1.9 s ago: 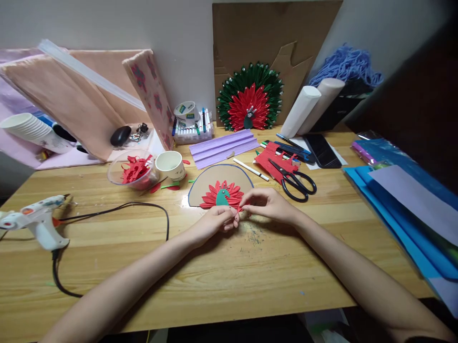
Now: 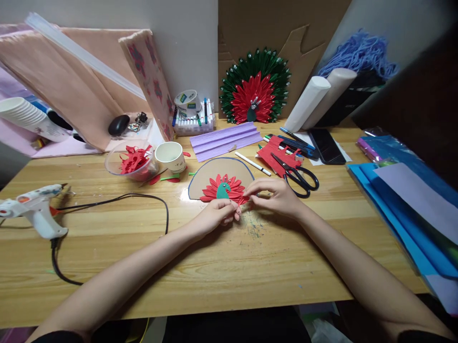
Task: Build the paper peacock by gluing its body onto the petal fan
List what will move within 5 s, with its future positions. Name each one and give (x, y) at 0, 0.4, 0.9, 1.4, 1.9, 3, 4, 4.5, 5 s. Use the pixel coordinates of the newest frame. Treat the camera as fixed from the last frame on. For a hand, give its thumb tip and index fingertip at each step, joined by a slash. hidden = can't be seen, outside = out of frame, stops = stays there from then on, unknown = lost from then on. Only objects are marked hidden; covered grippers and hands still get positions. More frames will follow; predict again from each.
left hand: (241, 205)/(239, 217) (236, 203)/(239, 211) (228, 209)/(232, 206) (228, 207)/(229, 206) (228, 207)/(229, 204) (227, 207)/(231, 200) (227, 205)/(230, 200) (228, 206)/(231, 199) (231, 206)/(230, 203)
right hand: (251, 196)/(245, 197) (257, 180)/(253, 178) (246, 206)/(243, 191) (246, 198)/(241, 198) (247, 199)/(241, 198) (245, 199)/(243, 201) (250, 193)/(246, 192) (245, 196)/(244, 196) (243, 198)/(244, 194)

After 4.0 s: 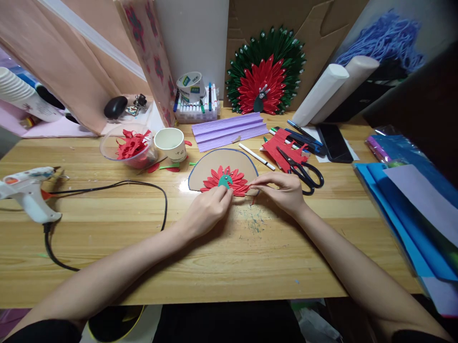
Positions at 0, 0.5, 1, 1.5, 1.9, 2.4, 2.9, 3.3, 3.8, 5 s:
folded red paper petal: (240, 193) (240, 193) (241, 193) (241, 193) (241, 194) (243, 192) (245, 164) (224, 157) (258, 175) (258, 196)
left hand: (228, 198)/(231, 193) (229, 199)/(232, 192) (232, 200)/(231, 196) (233, 202)/(234, 199) (234, 201)/(235, 202) (237, 203)/(235, 199) (202, 171)/(203, 167) (196, 174)/(198, 164) (195, 175)/(199, 167) (203, 178)/(207, 170)
right hand: (253, 187)/(249, 186) (248, 190)/(247, 190) (246, 191)/(246, 188) (246, 191)/(247, 189) (246, 192)/(247, 190) (249, 189)/(249, 187) (247, 162)/(249, 161) (225, 151)/(224, 152) (263, 168)/(259, 169) (263, 193)/(261, 193)

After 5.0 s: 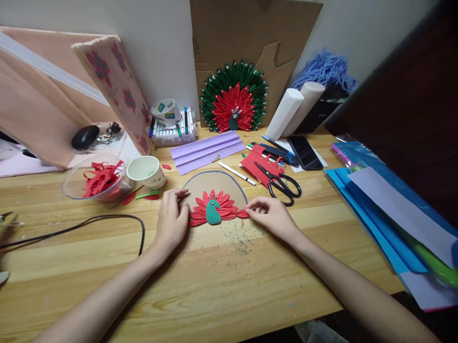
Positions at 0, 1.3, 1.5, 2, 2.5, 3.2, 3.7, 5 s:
folded red paper petal: (243, 214) (240, 213) (241, 213) (238, 213) (237, 213) (236, 213) (239, 212) (185, 209)
left hand: (184, 203)/(188, 194) (234, 211)/(233, 211) (234, 209)/(232, 210) (233, 208)/(232, 209) (233, 209)/(234, 210) (233, 208)/(231, 210) (234, 210)/(234, 207) (194, 224)/(186, 205)
right hand: (246, 211)/(245, 211) (244, 211)/(243, 211) (245, 211)/(244, 211) (243, 212)/(242, 212) (241, 212)/(241, 212) (240, 213)/(240, 214) (241, 211)/(240, 208) (190, 206)/(181, 215)

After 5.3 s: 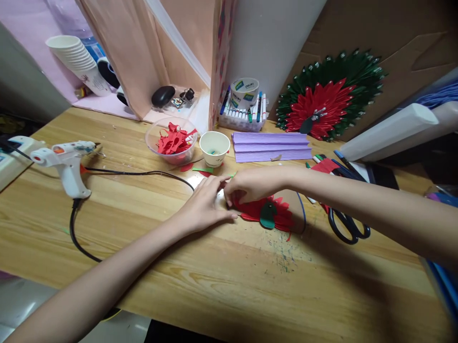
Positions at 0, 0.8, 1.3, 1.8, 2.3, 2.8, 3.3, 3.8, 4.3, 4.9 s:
folded red paper petal: (234, 205) (242, 209) (241, 209) (231, 204) (231, 205) (235, 210) (239, 212) (246, 207) (239, 211) (236, 199)
left hand: (239, 217)/(233, 181) (241, 209)/(229, 207) (239, 203)/(232, 206) (234, 200)/(226, 199) (236, 201)/(227, 201) (238, 206)/(231, 202) (239, 208)/(234, 204) (244, 206)/(243, 200) (241, 205)/(238, 202) (236, 197)/(234, 193)
right hand: (243, 200)/(233, 209) (259, 192)/(252, 195) (313, 232)/(306, 228) (310, 229)/(301, 226) (308, 224)/(299, 224) (304, 224)/(296, 221) (302, 226)/(297, 223) (305, 227)/(298, 223) (305, 227)/(298, 223) (309, 227)/(301, 222)

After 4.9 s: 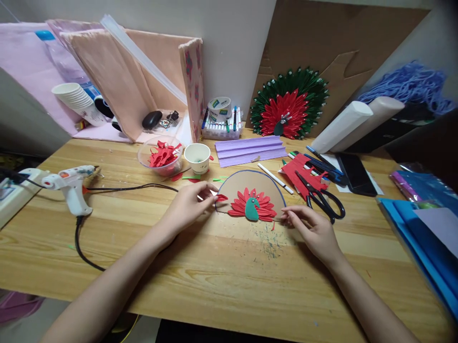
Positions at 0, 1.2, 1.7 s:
folded red paper petal: (221, 198) (236, 208) (243, 234)
left hand: (220, 197)/(220, 194) (233, 213)/(233, 205) (225, 234)/(235, 235)
right hand: (288, 215)/(282, 212) (255, 216)/(242, 211) (267, 249)/(254, 253)

